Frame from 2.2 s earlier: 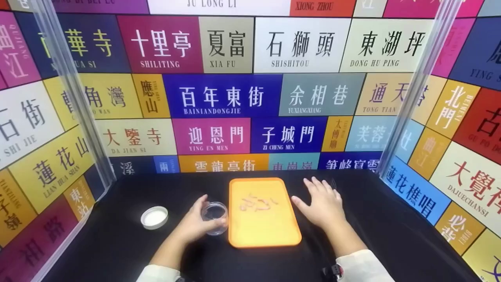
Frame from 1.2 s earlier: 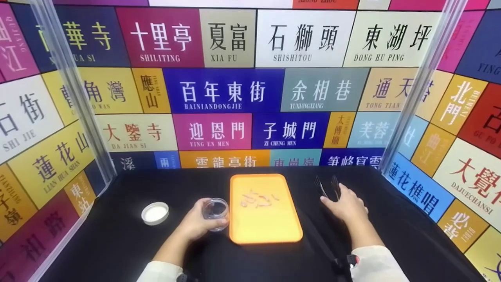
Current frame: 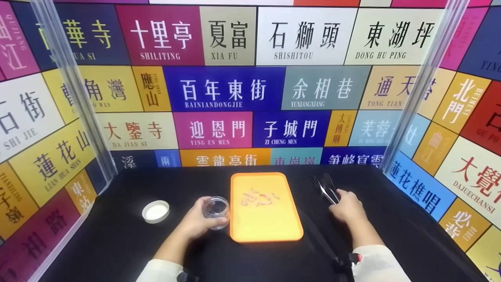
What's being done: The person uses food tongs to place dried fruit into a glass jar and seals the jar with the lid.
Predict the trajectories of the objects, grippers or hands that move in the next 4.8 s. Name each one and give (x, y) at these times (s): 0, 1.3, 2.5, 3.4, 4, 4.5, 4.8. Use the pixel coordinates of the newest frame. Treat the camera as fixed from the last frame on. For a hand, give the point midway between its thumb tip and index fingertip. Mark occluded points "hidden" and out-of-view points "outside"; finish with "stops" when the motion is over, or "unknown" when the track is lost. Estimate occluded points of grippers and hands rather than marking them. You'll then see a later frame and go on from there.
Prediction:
metal food tongs: (327, 191) (300, 186) (292, 198) (279, 194) (254, 199) (242, 205) (243, 205)
pinch of dried fruit strips: (276, 196) (276, 196) (279, 194) (262, 188) (230, 190) (215, 197) hidden
right hand: (340, 194) (313, 188) (303, 204) (290, 197) (266, 201) (254, 207) (254, 205)

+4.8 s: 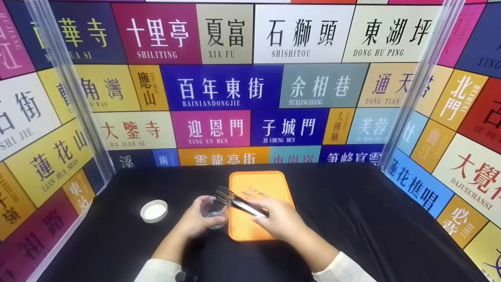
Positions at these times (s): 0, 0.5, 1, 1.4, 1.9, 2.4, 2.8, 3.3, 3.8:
metal food tongs: (240, 204) (245, 195) (250, 188) (259, 186) (271, 187) (277, 188) (279, 194) stops
right hand: (252, 203) (256, 196) (261, 191) (271, 187) (285, 189) (292, 189) (295, 197) stops

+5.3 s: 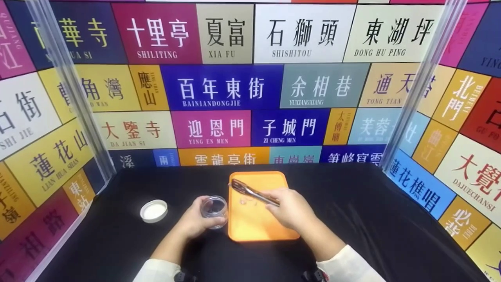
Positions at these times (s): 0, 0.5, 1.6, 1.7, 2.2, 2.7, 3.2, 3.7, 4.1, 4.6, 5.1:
metal food tongs: (255, 193) (241, 202) (243, 198) (247, 197) (266, 189) (280, 194) (286, 196) (290, 196) (288, 193) (280, 188) (265, 190)
pinch of dried fruit strips: (233, 186) (215, 193) hidden hidden hidden hidden hidden hidden hidden hidden hidden
pinch of dried fruit strips: hidden hidden hidden hidden hidden hidden (272, 198) (277, 195) (276, 193) (267, 187) (249, 186)
right hand: (267, 196) (252, 200) (256, 198) (259, 197) (280, 191) (294, 197) (300, 200) (303, 200) (301, 198) (293, 191) (278, 194)

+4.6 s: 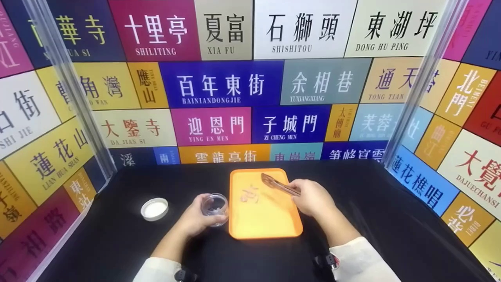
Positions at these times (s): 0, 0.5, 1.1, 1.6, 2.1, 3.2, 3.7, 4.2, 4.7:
metal food tongs: (281, 186) (266, 187) (250, 196) (238, 201) (236, 201) (261, 187) (270, 194) (274, 195) (276, 196)
pinch of dried fruit strips: (268, 184) (249, 183) (230, 189) (217, 196) (214, 198) hidden hidden hidden hidden
right hand: (294, 189) (279, 191) (261, 198) (251, 203) (247, 201) (275, 190) (285, 197) (290, 198) (291, 199)

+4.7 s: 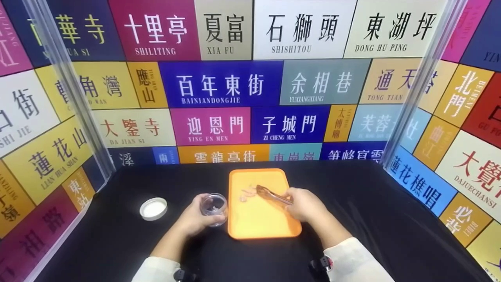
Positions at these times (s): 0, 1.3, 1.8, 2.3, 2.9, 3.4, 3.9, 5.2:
metal food tongs: (275, 196) (258, 191) (244, 196) (237, 201) (242, 195) (252, 192) (255, 200) (257, 198)
pinch of dried fruit strips: (259, 193) (238, 187) (217, 191) (211, 196) hidden hidden hidden hidden
right hand: (290, 199) (271, 194) (257, 199) (250, 203) (254, 196) (265, 195) (269, 201) (271, 201)

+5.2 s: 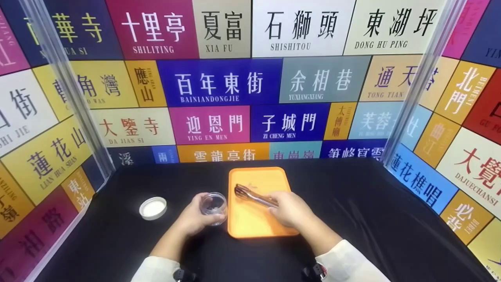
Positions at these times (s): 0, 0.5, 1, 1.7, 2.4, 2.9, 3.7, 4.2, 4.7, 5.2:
metal food tongs: (257, 197) (253, 190) (244, 195) (235, 199) (243, 193) (257, 191) (265, 196) (266, 196) (265, 193) (260, 186)
pinch of dried fruit strips: (239, 193) (234, 185) (221, 189) (212, 195) hidden hidden hidden hidden hidden hidden
pinch of dried fruit strips: (252, 186) (252, 186) (252, 186) (252, 186) (252, 186) (252, 186) (252, 186) (251, 191) (249, 189) (242, 181)
right hand: (270, 199) (266, 193) (256, 195) (250, 200) (258, 194) (272, 193) (278, 199) (280, 199) (278, 196) (273, 190)

